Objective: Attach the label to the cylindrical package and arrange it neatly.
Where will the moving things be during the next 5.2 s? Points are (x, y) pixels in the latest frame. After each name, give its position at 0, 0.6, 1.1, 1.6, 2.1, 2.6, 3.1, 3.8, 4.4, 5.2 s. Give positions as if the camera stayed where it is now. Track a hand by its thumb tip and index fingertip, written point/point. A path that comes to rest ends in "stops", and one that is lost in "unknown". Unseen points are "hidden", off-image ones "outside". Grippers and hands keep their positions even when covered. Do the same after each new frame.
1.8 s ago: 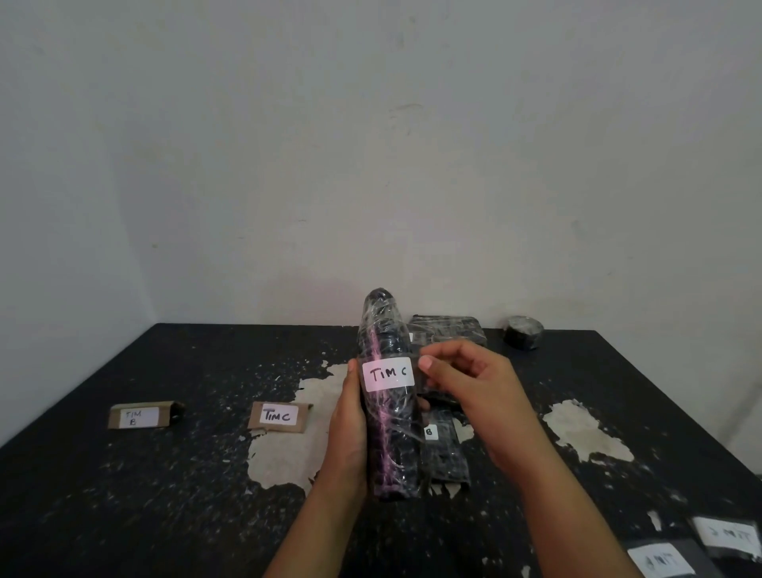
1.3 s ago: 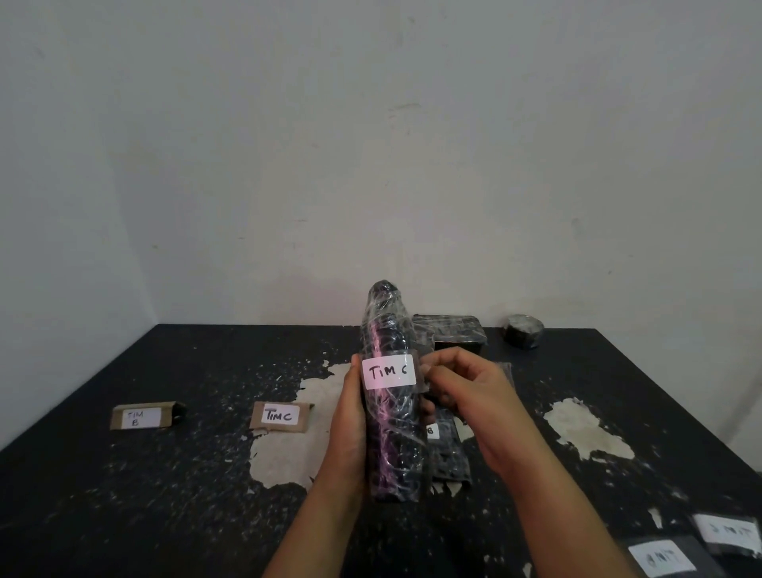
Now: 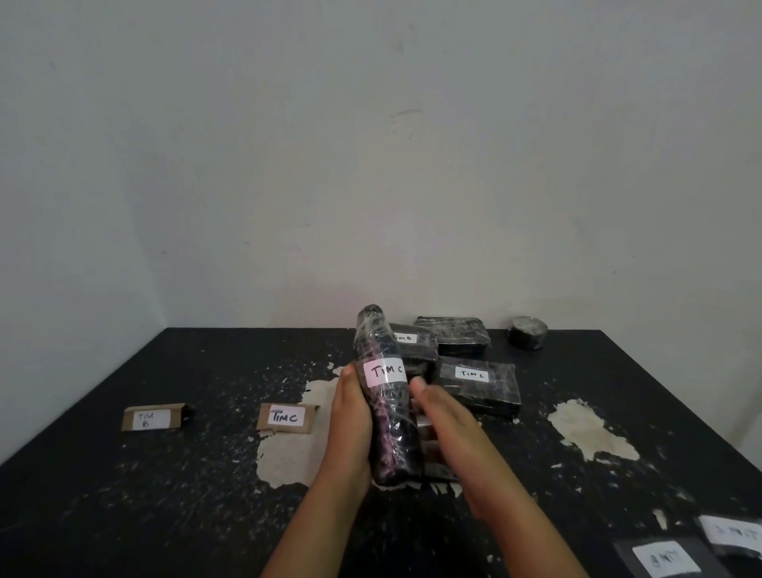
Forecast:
black wrapped cylindrical package: (387, 397) (455, 334) (456, 353) (450, 364) stops
black wrapped rectangular package: (452, 334) (452, 334) (452, 334) (452, 334) (452, 334) (466, 290) (475, 236) (556, 352) (664, 425) (715, 448)
left hand: (354, 360)/(384, 367) (426, 349)/(417, 324) (419, 357)/(400, 342) (430, 339)/(420, 346) (452, 314)/(441, 320) (443, 303)/(419, 316) (437, 267)/(425, 249) (454, 339)/(425, 326) (506, 378)/(471, 365) (535, 399)/(504, 383)
right hand: (416, 379)/(396, 387) (448, 344)/(472, 326) (448, 355)/(470, 346) (453, 354)/(475, 371) (481, 331)/(486, 337) (475, 331)/(486, 339) (486, 288)/(497, 284) (539, 375)/(538, 369) (637, 448)/(622, 436) (694, 509)/(691, 489)

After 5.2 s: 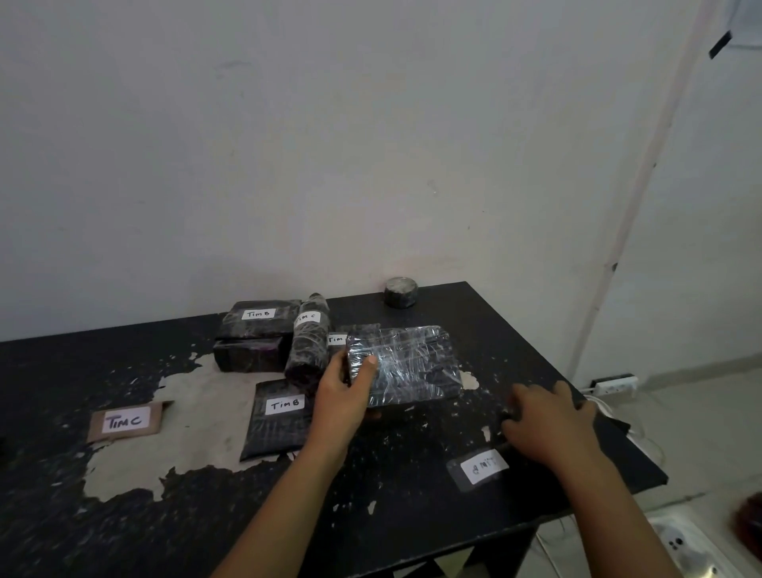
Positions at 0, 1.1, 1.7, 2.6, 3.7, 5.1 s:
black wrapped rectangular package: (402, 366) (375, 376) (359, 376) (347, 374) (348, 363) (333, 375)
white Tim C label: hidden (395, 344) (374, 338) (352, 359) (366, 360) (359, 363)
left hand: (372, 352)/(352, 342) (354, 355)/(334, 341) (343, 357)/(323, 341) (329, 348)/(320, 342) (354, 359)/(320, 344) (320, 353)/(315, 342)
right hand: (507, 419)/(508, 404) (403, 339)/(402, 338) (377, 345)/(370, 322) (375, 369)/(346, 341) (377, 359)/(392, 345) (353, 363)/(334, 340)

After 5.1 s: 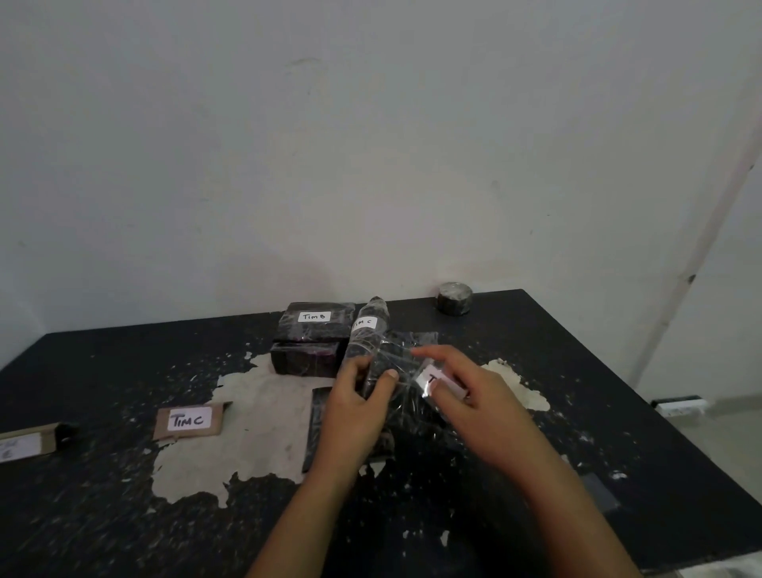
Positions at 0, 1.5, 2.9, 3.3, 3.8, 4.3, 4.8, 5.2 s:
black wrapped rectangular package: (413, 394) (416, 396) (413, 386) (403, 382) (408, 382) (401, 382) (387, 381) (387, 381)
white Tim C label: (439, 383) (439, 389) (424, 377) (412, 375) (418, 377) (413, 376) (399, 375) (400, 376)
left hand: (391, 366)/(383, 354) (397, 370)/(390, 365) (392, 370)/(368, 359) (383, 368)/(358, 357) (388, 367)/(362, 357) (381, 367)/(357, 359) (366, 366)/(343, 358) (367, 366)/(343, 359)
right hand: (430, 381)/(412, 356) (410, 392)/(429, 372) (445, 368)/(443, 376) (432, 368)/(438, 372) (416, 380)/(432, 381) (442, 376)/(439, 373) (436, 360)/(428, 376) (418, 380)/(424, 375)

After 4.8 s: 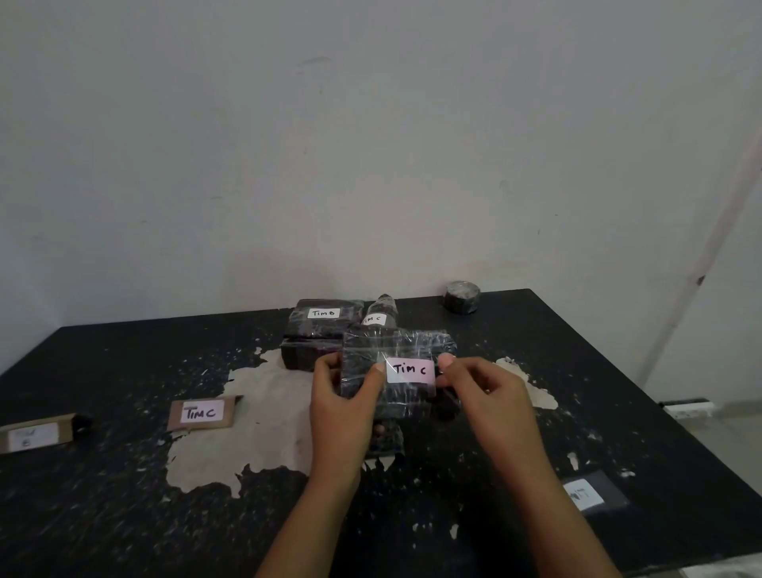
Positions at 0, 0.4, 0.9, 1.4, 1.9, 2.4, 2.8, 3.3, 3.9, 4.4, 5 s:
black wrapped cylindrical package: (380, 318) (380, 318) (380, 318) (380, 318) (380, 318) (380, 318) (380, 318) (380, 318) (380, 318) (380, 318) (395, 352)
black wrapped rectangular package: (399, 375) (399, 376) (399, 372) (407, 375) (397, 367) (378, 376) (378, 370) (380, 366) (379, 374) (417, 359) (371, 420)
white Tim C label: (411, 369) (411, 371) (410, 366) (416, 369) (406, 360) (382, 372) (381, 369) (385, 364) (383, 370) (423, 355) (375, 411)
left hand: (378, 360)/(355, 352) (378, 360)/(355, 354) (377, 358)/(354, 350) (385, 362)/(361, 355) (372, 355)/(351, 347) (356, 358)/(342, 358) (355, 351)/(340, 347) (337, 350)/(343, 345) (347, 390)/(349, 364) (337, 347)/(356, 344) (328, 336)/(333, 350)
right hand: (448, 356)/(439, 371) (428, 375)/(434, 371) (447, 362)/(443, 372) (449, 363)/(479, 360) (445, 346)/(461, 357) (403, 357)/(428, 338) (392, 347)/(426, 330) (426, 330)/(424, 328) (404, 372)/(419, 330) (453, 362)/(444, 341) (397, 386)/(396, 395)

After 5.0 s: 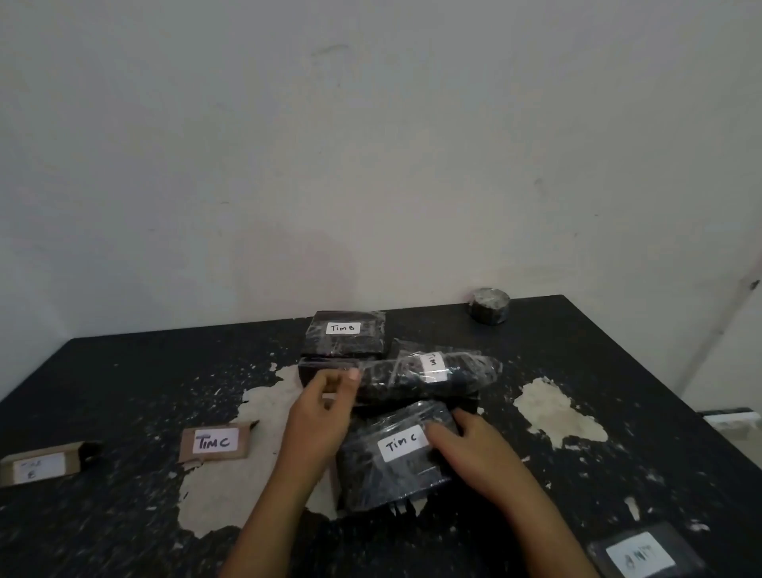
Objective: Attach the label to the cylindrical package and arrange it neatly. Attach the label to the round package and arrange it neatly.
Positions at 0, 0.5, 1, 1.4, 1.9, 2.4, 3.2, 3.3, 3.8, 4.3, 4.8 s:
black wrapped cylindrical package: (423, 375) (405, 353) stops
black wrapped rectangular package: (399, 455) (387, 424) (368, 423) stops
white Tim C label: (402, 443) (387, 412) (372, 410) stops
small round wrapped package: (488, 305) (488, 305) (488, 305) (495, 298) (496, 295) (532, 335) (546, 441) (547, 440) (542, 434) (510, 419) (496, 414)
white Tim B label: (639, 555) (639, 555) (639, 555) (639, 555) (639, 555) (639, 555) (640, 575) (642, 576) (624, 537) (596, 483) (576, 420)
left hand: (352, 366)/(357, 378) (380, 383)/(357, 360) (498, 338)/(487, 331) (502, 300)/(478, 286) (517, 307)/(479, 283) (560, 355)/(519, 316) (583, 475)/(535, 413) (584, 474)/(535, 412) (575, 461)/(529, 406) (552, 447)/(496, 395) (536, 438)/(485, 385)
right hand: (429, 420)/(427, 428) (420, 396)/(435, 386) (492, 340)/(493, 345) (523, 322)/(526, 323) (526, 321)/(529, 321) (551, 360)/(552, 357) (615, 546)/(621, 534) (613, 552)/(615, 529) (616, 553)/(613, 521) (600, 458)/(594, 464) (592, 412)/(551, 425)

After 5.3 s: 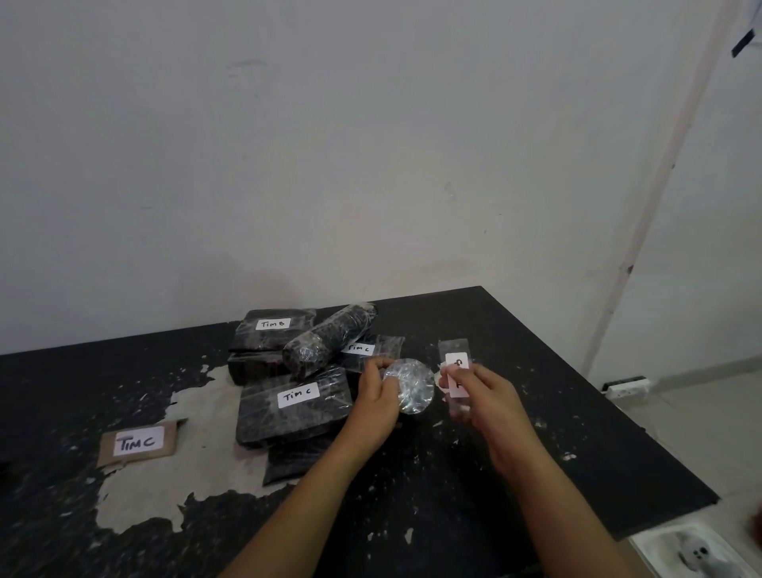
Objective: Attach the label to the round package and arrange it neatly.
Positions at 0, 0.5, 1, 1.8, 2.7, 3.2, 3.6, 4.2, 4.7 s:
small round wrapped package: (408, 386) (412, 377) (409, 375) (406, 371) (414, 367) (407, 367) (405, 374) (399, 367) (397, 370)
white Tim B label: (457, 374) (428, 371) (416, 372) (412, 370) (417, 369) (409, 368) (401, 375) (401, 364) (399, 365)
left hand: (393, 375)/(398, 363) (393, 373)/(396, 359) (385, 373)/(393, 360) (382, 367)/(390, 356) (387, 359)/(395, 343) (379, 351)/(396, 342) (394, 347)/(390, 332) (363, 345)/(384, 335) (358, 349)/(383, 343)
right hand: (454, 367)/(441, 374) (425, 371)/(432, 363) (418, 368)/(417, 367) (420, 365)/(419, 363) (419, 365)/(420, 369) (407, 364)/(446, 349) (407, 361)/(426, 353) (424, 352)/(422, 350) (434, 345)/(421, 356)

